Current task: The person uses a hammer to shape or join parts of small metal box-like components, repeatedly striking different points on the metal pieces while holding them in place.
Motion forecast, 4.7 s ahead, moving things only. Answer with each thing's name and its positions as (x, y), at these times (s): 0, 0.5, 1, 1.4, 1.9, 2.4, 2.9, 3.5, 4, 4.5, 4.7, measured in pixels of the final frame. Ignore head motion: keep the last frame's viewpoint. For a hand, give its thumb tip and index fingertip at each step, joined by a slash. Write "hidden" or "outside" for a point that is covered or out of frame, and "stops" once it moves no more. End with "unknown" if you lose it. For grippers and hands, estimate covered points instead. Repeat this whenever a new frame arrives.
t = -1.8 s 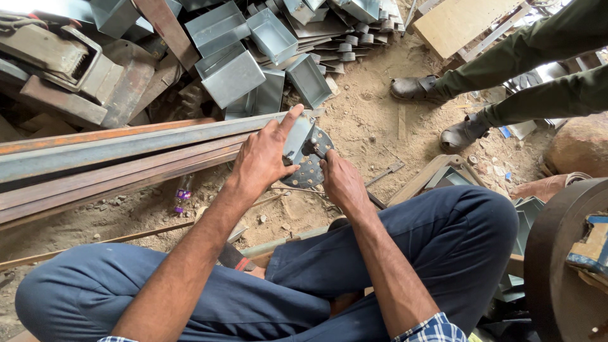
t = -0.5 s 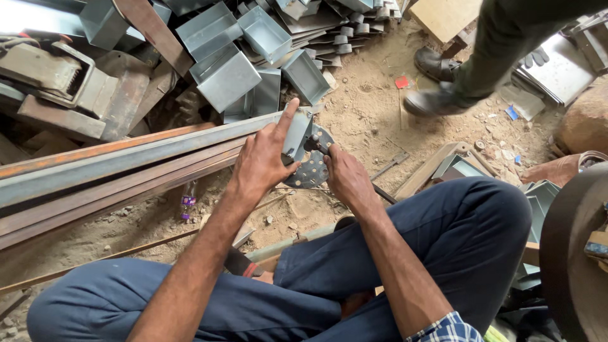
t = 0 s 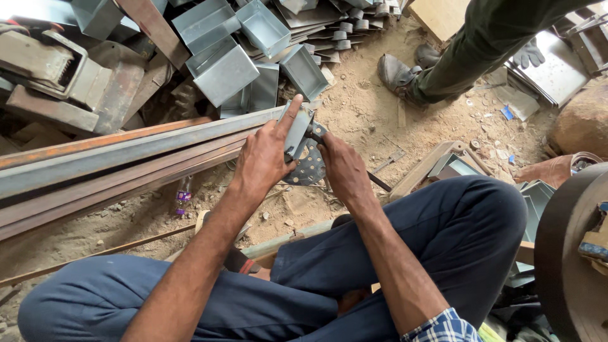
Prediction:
open galvanized metal box: (297, 134) (302, 129) (297, 133) (296, 130) (297, 125) (297, 127) (295, 124) (296, 124) (297, 124) (299, 122) (301, 122)
ball-peen hammer: (321, 137) (321, 144) (321, 138) (321, 140) (316, 146) (316, 144) (315, 143) (320, 139) (314, 153) (317, 148) (313, 153)
left hand: (295, 164)/(297, 96) (295, 166)/(296, 94) (293, 164)/(296, 96) (295, 160)/(292, 94) (302, 156)/(294, 90) (301, 159)/(294, 92) (303, 156)/(289, 92) (302, 154)/(289, 90) (303, 155)/(289, 90) (303, 156)/(290, 90) (300, 147)/(288, 86)
right hand: (318, 145)/(323, 150) (323, 155)/(324, 149) (320, 148)/(327, 152) (319, 153)/(327, 153) (317, 154)/(326, 155) (317, 152)/(324, 158) (317, 153)/(325, 159) (319, 150)/(324, 153) (315, 159)/(324, 159) (319, 156)/(325, 158) (320, 160)/(323, 160)

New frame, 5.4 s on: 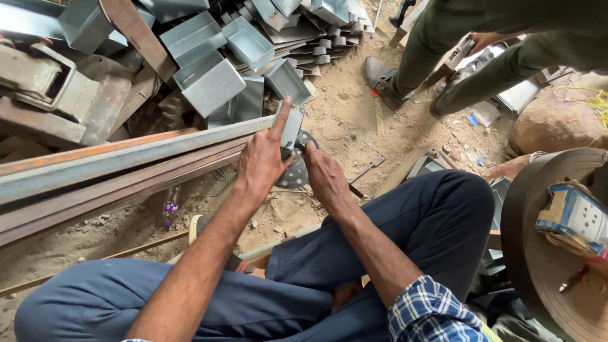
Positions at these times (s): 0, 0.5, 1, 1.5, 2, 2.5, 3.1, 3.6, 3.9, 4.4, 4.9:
open galvanized metal box: (291, 129) (290, 133) (289, 136) (268, 131) (272, 141) stops
ball-peen hammer: (305, 148) (311, 144) (308, 155) (341, 125) (336, 133) (332, 132) (330, 139) (328, 134) stops
left hand: (292, 162)/(282, 99) (288, 161)/(284, 100) (289, 162)/(287, 99) (245, 142)/(232, 112) (245, 138)/(243, 140) (251, 140)/(246, 139) stops
right hand: (309, 154)/(312, 157) (316, 152)/(318, 155) (310, 164)/(313, 155) (320, 125)/(335, 136) (315, 133)/(331, 141) (315, 133)/(323, 142) (333, 126)/(327, 142) (317, 136)/(320, 145) (314, 140)/(321, 146) (326, 139)/(326, 143) (326, 141)/(326, 143)

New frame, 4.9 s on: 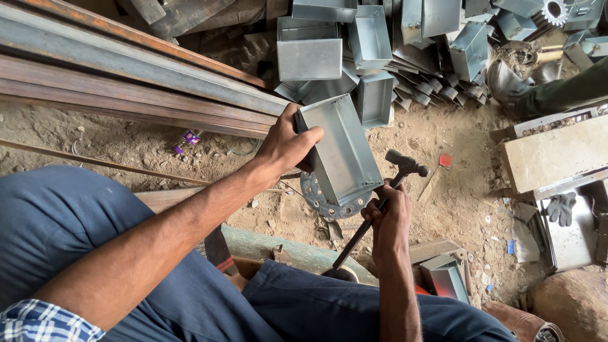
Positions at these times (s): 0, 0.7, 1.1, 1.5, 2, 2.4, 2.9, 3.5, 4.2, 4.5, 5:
open galvanized metal box: (339, 149) (339, 150) (340, 151) (339, 148) (345, 143) (347, 152) (344, 162) (344, 154) (338, 146) (357, 148) (350, 144)
ball-peen hammer: (395, 181) (395, 183) (399, 185) (395, 179) (395, 192) (386, 184) (360, 182) (345, 184) (343, 185) (353, 191) (347, 193)
left hand: (319, 138)/(308, 126) (320, 139)/(310, 127) (336, 147)/(309, 112) (316, 135)/(308, 123) (341, 148)/(330, 105) (342, 164)/(334, 133) (332, 180)/(350, 141) (331, 171)/(351, 126) (331, 159)/(330, 102) (347, 169)/(356, 113) (345, 159)/(354, 102)
right hand: (388, 188)/(385, 189) (383, 188)/(384, 186) (382, 187)/(387, 187) (386, 184)/(384, 187) (371, 191)/(381, 196) (388, 194)/(393, 204) (358, 198)/(359, 194) (343, 193)/(348, 192) (333, 193)/(343, 199) (334, 208)/(354, 190) (338, 210)/(354, 193)

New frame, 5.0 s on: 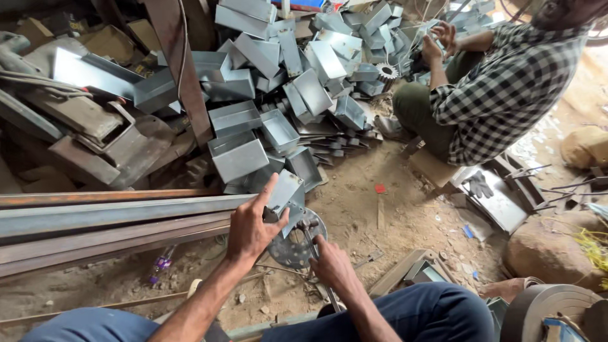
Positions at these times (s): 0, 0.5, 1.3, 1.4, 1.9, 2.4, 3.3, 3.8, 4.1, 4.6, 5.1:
open galvanized metal box: (285, 199) (283, 196) (296, 206) (299, 211) (296, 229) (300, 232) (291, 228) stops
ball-peen hammer: (311, 242) (314, 242) (333, 209) (332, 209) (337, 221) (316, 237) (315, 226) (315, 228) (315, 228) (310, 236) (306, 237)
left hand: (287, 211)/(274, 173) (282, 211)/(273, 173) (296, 218)/(290, 180) (298, 223)/(296, 185) (315, 216)/(312, 191) (320, 229)/(310, 204) (258, 240)/(303, 198) (260, 240)/(297, 198) (268, 237)/(297, 200) (260, 242)/(293, 198) (264, 249)/(296, 204)
right hand: (310, 259)/(316, 240) (320, 257)/(323, 243) (335, 216)/(337, 222) (332, 214)/(334, 222) (341, 233)/(342, 231) (322, 248)/(324, 243) (326, 238)/(324, 234) (325, 240)/(323, 235) (325, 240)/(323, 234) (322, 247)/(320, 239) (317, 252)/(317, 245)

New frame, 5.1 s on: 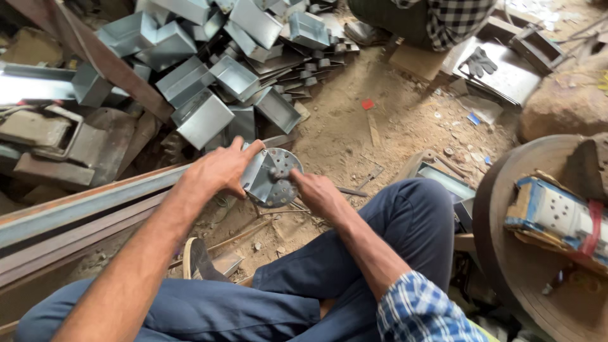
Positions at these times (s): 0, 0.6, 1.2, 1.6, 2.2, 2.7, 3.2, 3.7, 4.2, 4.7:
open galvanized metal box: (257, 175) (253, 146) (252, 138) (255, 134) (238, 149) (257, 188) (260, 191) (260, 187) (239, 151) (233, 144)
ball-peen hammer: (287, 176) (322, 135) (316, 130) (317, 130) (317, 133) (285, 148) (289, 146) (298, 133) (320, 135) (312, 137)
left hand: (237, 199)/(256, 147) (242, 188)/(219, 133) (243, 175)/(212, 117) (250, 177)/(206, 116) (234, 159)/(225, 133) (255, 176)/(256, 188) (260, 180)/(259, 192) (260, 180)/(257, 189) (243, 167)/(231, 141) (246, 165)/(220, 132)
right hand: (303, 186)/(300, 180) (311, 141)/(317, 147) (302, 145)/(313, 139) (307, 140)/(315, 138) (315, 137)/(304, 149) (286, 154)/(295, 155) (295, 146)/(302, 149) (300, 144)/(306, 148) (321, 139)/(318, 148) (313, 140)/(312, 149)

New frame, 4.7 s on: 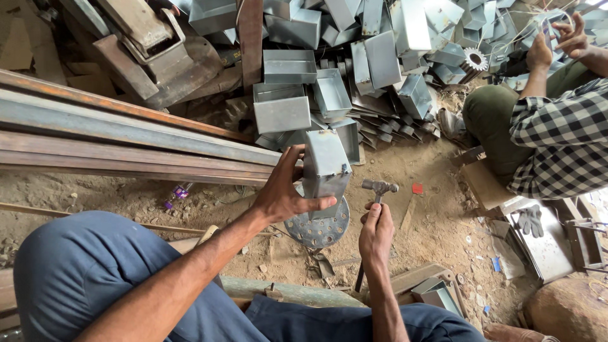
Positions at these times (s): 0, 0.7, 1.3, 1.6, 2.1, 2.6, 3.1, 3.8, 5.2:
open galvanized metal box: (325, 174) (325, 175) (326, 175) (327, 174) (326, 172) (329, 173) (329, 173) (333, 175) (326, 191)
ball-peen hammer: (377, 200) (372, 198) (373, 199) (375, 198) (377, 198) (377, 198) (376, 198) (377, 198) (390, 216)
left hand: (331, 207)/(315, 150) (334, 203)/(319, 152) (334, 204)/(317, 148) (335, 204)/(316, 149) (336, 204)/(315, 148) (337, 207)/(320, 150) (338, 207)/(320, 149) (339, 210)/(324, 151) (325, 229)/(318, 163)
right hand: (377, 205)/(367, 209) (373, 204)/(362, 209) (373, 205)/(363, 210) (375, 205)/(365, 209) (377, 204)/(367, 210) (377, 203)/(367, 209) (377, 203)/(367, 209) (377, 203)/(368, 208) (398, 220)/(381, 203)

